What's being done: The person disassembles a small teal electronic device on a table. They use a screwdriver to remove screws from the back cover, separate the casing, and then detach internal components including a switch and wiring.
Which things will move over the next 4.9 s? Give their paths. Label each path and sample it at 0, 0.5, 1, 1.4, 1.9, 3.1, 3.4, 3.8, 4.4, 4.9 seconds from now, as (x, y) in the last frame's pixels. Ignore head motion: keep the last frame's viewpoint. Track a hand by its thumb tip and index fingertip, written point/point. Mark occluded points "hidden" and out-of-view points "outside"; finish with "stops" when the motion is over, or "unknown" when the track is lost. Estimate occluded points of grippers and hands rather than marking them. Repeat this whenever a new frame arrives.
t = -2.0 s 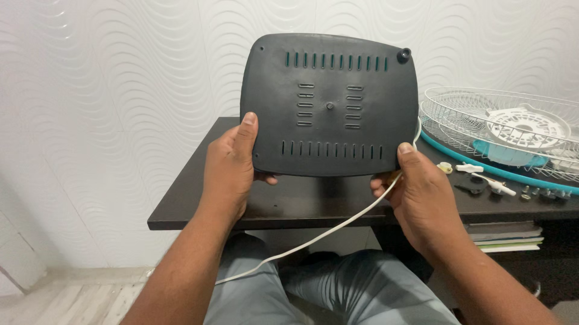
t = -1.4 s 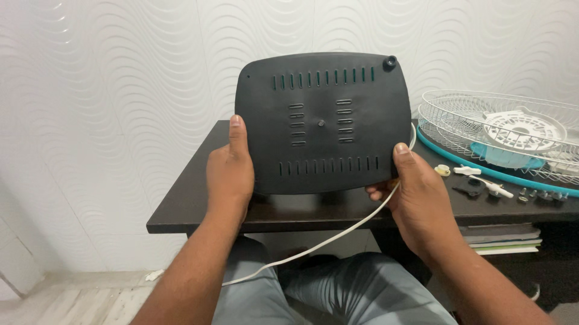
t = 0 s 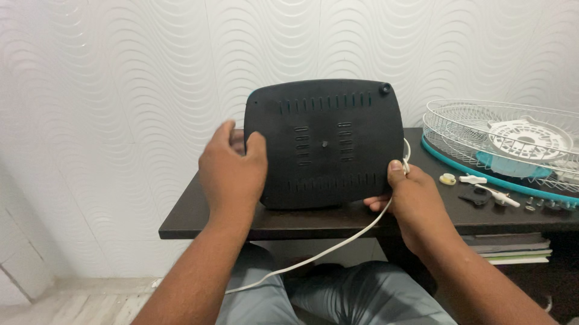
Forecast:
black vented base cover: (325, 144) (325, 149) (316, 150) (315, 148) (316, 148) (333, 148) (331, 148) (333, 150) stops
teal fan base with cord: hidden hidden hidden (315, 148) (316, 148) (333, 148) (331, 148) (333, 150) stops
yellow screwdriver: hidden hidden hidden (392, 169) (438, 156) (435, 115) (434, 110) (423, 128) (463, 115) (447, 116)
black rubber foot with screw: (385, 88) (383, 94) (380, 100) (382, 102) (383, 105) (401, 105) (402, 106) (404, 108) stops
left hand: (255, 132)/(233, 123) (375, 118)/(361, 78) (387, 124)/(367, 102) (391, 127)/(368, 103) (391, 127)/(369, 105) (400, 117)/(404, 106) (399, 118)/(403, 107) (396, 122)/(407, 104) (404, 122)/(409, 107) (403, 122)/(408, 107)
right hand: (396, 161)/(378, 176) (394, 163)/(377, 176) (369, 166)/(367, 188) (363, 170)/(371, 185) (423, 177)/(414, 155) (455, 116)/(451, 124) (447, 105)/(449, 114) (411, 144)/(411, 140) (449, 115)/(468, 124) (458, 115)/(483, 124)

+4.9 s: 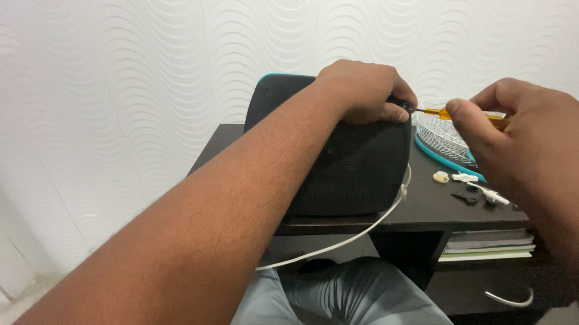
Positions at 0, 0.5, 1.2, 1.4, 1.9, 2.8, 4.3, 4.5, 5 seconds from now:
black vented base cover: (334, 149) (334, 148) (333, 149) (333, 150) (335, 149) (349, 158) (318, 144) stops
teal fan base with cord: (334, 149) (334, 148) (333, 149) (333, 150) (335, 149) (345, 152) (318, 144) hidden hidden
yellow screwdriver: (448, 115) (449, 116) (460, 116) (465, 129) (460, 122) (475, 117) (560, 106) (509, 118) (486, 139)
black rubber foot with screw: (407, 107) (407, 106) (406, 110) (407, 110) (406, 107) (412, 103) (413, 109) (439, 112) (439, 148)
left hand: (404, 120)/(409, 105) (405, 119)/(408, 104) (404, 122)/(407, 108) (406, 124)/(408, 108) (408, 123)/(406, 105) (418, 120)/(413, 96) (424, 115)/(416, 108) (448, 118)/(443, 112) (426, 155)/(446, 156)
right hand: (460, 115)/(483, 124) (467, 108)/(470, 133) (446, 127)/(462, 110) (438, 125)/(460, 123) (430, 125)/(436, 113) (458, 114)/(471, 113) (524, 106)/(521, 83) (483, 132)/(475, 128) (451, 169)/(454, 157)

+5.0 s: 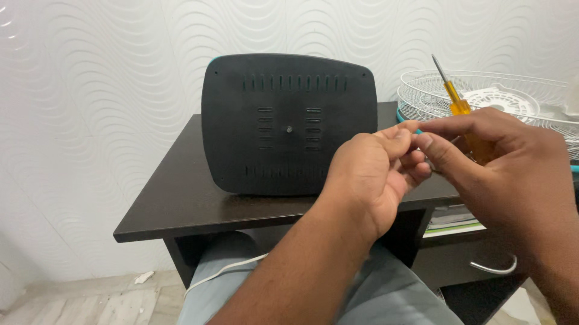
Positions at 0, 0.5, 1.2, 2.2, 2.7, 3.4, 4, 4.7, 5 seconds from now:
black vented base cover: (289, 128) (289, 128) (289, 128) (289, 128) (290, 123) (255, 119) (256, 108) (237, 95) (211, 86)
teal fan base with cord: hidden hidden hidden hidden hidden (305, 124) (296, 118) (279, 112) (273, 112)
yellow screwdriver: (460, 108) (445, 118) (444, 123) (475, 132) (377, 153) (316, 147) (347, 97) (319, 107) (322, 107)
black rubber foot with screw: (414, 122) (416, 156) hidden (459, 175) hidden hidden hidden hidden hidden
left hand: (402, 131)/(423, 130) (407, 145)/(432, 144) (414, 152)/(426, 164) (257, 136)/(235, 116) (257, 145)/(196, 131) (271, 147)/(236, 131) (287, 149)/(251, 116) (256, 136)/(241, 122) (231, 131)/(212, 115)
right hand: (426, 143)/(429, 130) (421, 156)/(418, 143) (420, 157)/(437, 160) (463, 169)/(468, 160) (352, 152)/(358, 163) (298, 160)/(305, 178) (321, 105)/(336, 84) (309, 110)/(326, 100) (310, 109)/(327, 100)

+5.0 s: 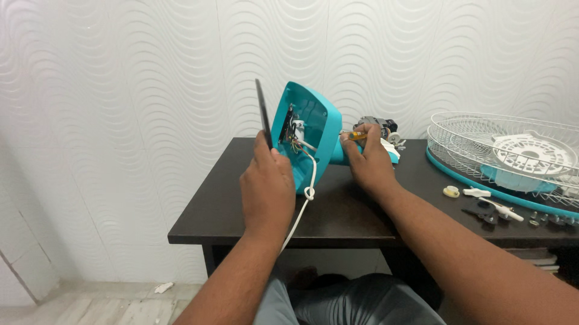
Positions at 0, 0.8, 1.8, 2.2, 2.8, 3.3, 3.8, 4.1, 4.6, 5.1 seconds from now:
black vented base cover: (263, 113) (219, 155) (413, 107) (536, 128) (536, 150) (549, 127) stops
teal fan base with cord: (309, 137) (307, 138) (296, 138) (303, 143) (304, 144) (316, 146) (304, 141) (303, 138) (298, 140) (303, 168)
yellow screwdriver: (356, 136) (355, 136) (358, 152) (360, 159) (363, 156) (363, 157) (363, 159) (361, 143) (361, 135) (374, 135)
left hand: (276, 152)/(259, 136) (230, 168)/(211, 174) (403, 134)/(402, 141) (517, 132)/(507, 146) (498, 161)/(504, 173) (302, 102)/(305, 98) (280, 157)/(259, 153) (279, 147)/(261, 150) (260, 147)/(264, 157) (283, 224)/(271, 204)
right hand: (344, 137)/(360, 130) (343, 139)/(359, 130) (338, 172)/(342, 161) (347, 169)/(356, 154) (348, 173)/(358, 157) (345, 172)/(357, 154) (341, 168)/(355, 151) (339, 149)/(349, 135) (332, 151)/(346, 119) (316, 166)/(339, 119)

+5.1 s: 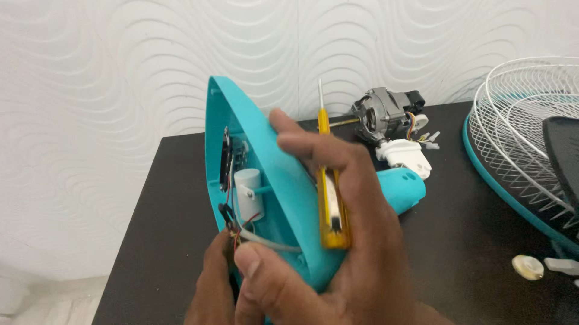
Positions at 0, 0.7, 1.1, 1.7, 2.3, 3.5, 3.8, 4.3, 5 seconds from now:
teal fan base with cord: (267, 194) (296, 116) (295, 173) (313, 187) (316, 160) (317, 163) (317, 161) (315, 165) (313, 168)
yellow screwdriver: (329, 176) (361, 104) (351, 172) (370, 152) (389, 165) (386, 172) (386, 176) (384, 179) (382, 182)
left hand: (254, 250)/(245, 223) (275, 169)/(264, 156) (270, 192)/(272, 198) (269, 183)/(259, 195) (267, 154)/(264, 179) (253, 152)/(260, 183) (252, 151)/(262, 179) (250, 153)/(259, 188) (251, 160)/(259, 187)
right hand: (254, 228)/(292, 153) (294, 156)/(359, 85) (312, 205)/(353, 167) (360, 185)/(361, 170) (369, 157)/(373, 158) (367, 157)/(368, 169) (364, 167)/(366, 180) (361, 177)/(360, 183) (361, 172)/(357, 185)

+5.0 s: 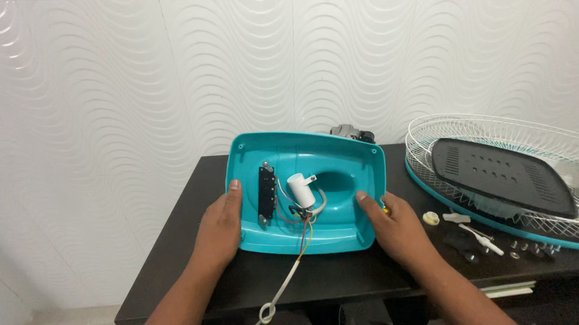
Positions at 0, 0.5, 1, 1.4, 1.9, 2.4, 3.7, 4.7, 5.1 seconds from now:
teal fan base with cord: (306, 193) (305, 197) (297, 194) (302, 182) (310, 199) (308, 180) (315, 185) (312, 180) (315, 180)
left hand: (233, 188)/(244, 214) (233, 280)/(221, 296) (262, 291)/(252, 310) outside (224, 307)/outside (229, 177)/(205, 169) (276, 197)/(272, 199) (273, 194)/(270, 196) (273, 194)/(268, 197)
right hand: (360, 199)/(356, 212) (351, 197)/(353, 216) (358, 201)/(357, 212) (351, 197)/(356, 215) (360, 205)/(367, 221) (360, 189)/(373, 211) (394, 173)/(385, 202) (396, 171)/(372, 200) (395, 172)/(375, 201)

